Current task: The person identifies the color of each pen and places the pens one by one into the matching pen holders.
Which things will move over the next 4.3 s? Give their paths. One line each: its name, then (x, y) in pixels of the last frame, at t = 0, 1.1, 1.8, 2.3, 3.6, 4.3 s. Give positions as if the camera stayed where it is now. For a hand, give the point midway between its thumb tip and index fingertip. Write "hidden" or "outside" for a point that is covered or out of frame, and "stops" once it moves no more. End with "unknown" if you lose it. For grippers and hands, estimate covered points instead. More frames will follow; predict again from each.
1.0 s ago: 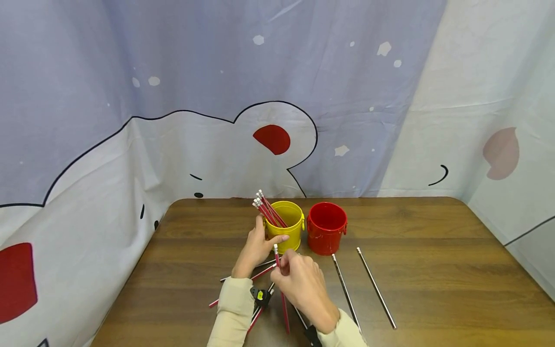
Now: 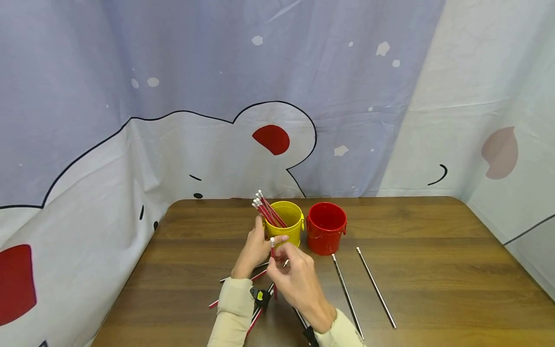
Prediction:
red pencil with white eraser: (275, 265) (283, 235) (283, 205) (283, 194) (283, 214) (281, 215)
right hand: (273, 258) (282, 221) (283, 192) (282, 181) (282, 213) (281, 219)

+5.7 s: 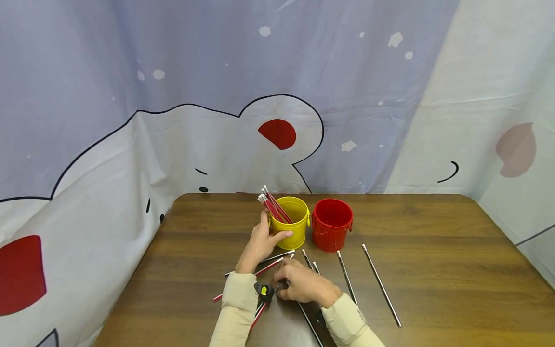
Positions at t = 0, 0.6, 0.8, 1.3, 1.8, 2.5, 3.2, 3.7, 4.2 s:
red pencil with white eraser: (260, 311) (264, 318) (265, 319) (266, 316) (268, 315) (281, 301) (296, 277) (298, 264) (299, 248)
right hand: (277, 289) (281, 298) (282, 300) (289, 303) (294, 303) (306, 280) (299, 247) (295, 236) (296, 222)

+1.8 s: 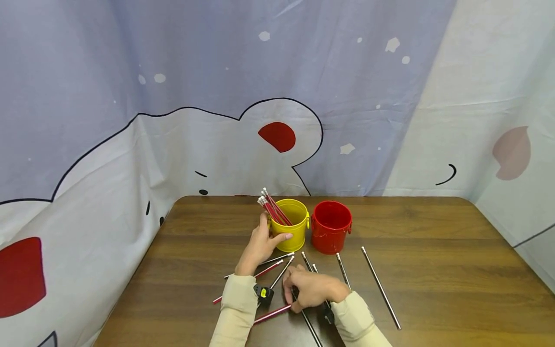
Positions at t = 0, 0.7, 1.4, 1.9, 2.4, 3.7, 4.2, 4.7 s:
red pencil with white eraser: (267, 317) (281, 302) (296, 279) (297, 265) (298, 250) (295, 193) (293, 199) (290, 211)
right hand: (293, 305) (306, 281) (298, 249) (295, 238) (296, 223) (294, 166) (291, 174) (288, 189)

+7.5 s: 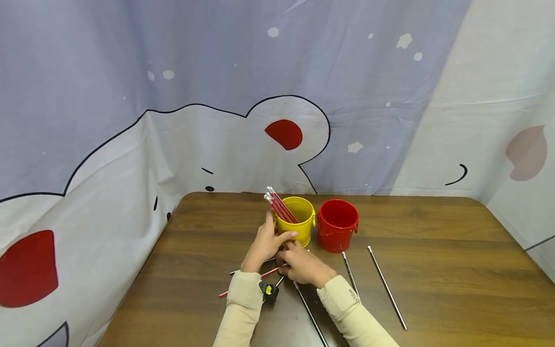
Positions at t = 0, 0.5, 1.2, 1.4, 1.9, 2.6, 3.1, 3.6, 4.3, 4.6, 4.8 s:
red pencil with white eraser: (264, 275) (263, 280) (269, 275) (275, 273) (288, 261) (298, 254) (308, 249) (312, 251) (314, 229) (311, 214) (309, 203)
right hand: (280, 268) (284, 272) (293, 266) (295, 263) (305, 249) (303, 239) (307, 230) (309, 229) (312, 206) (308, 190) (306, 180)

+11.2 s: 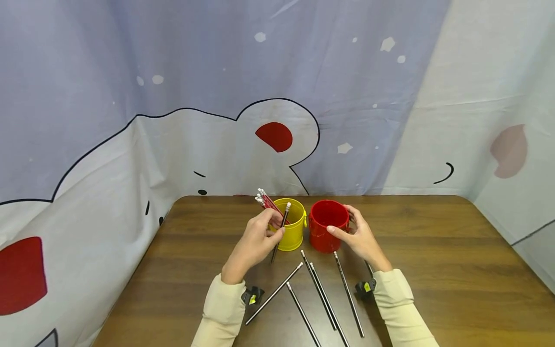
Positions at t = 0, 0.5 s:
black pencil with white eraser: (280, 232) (289, 225)

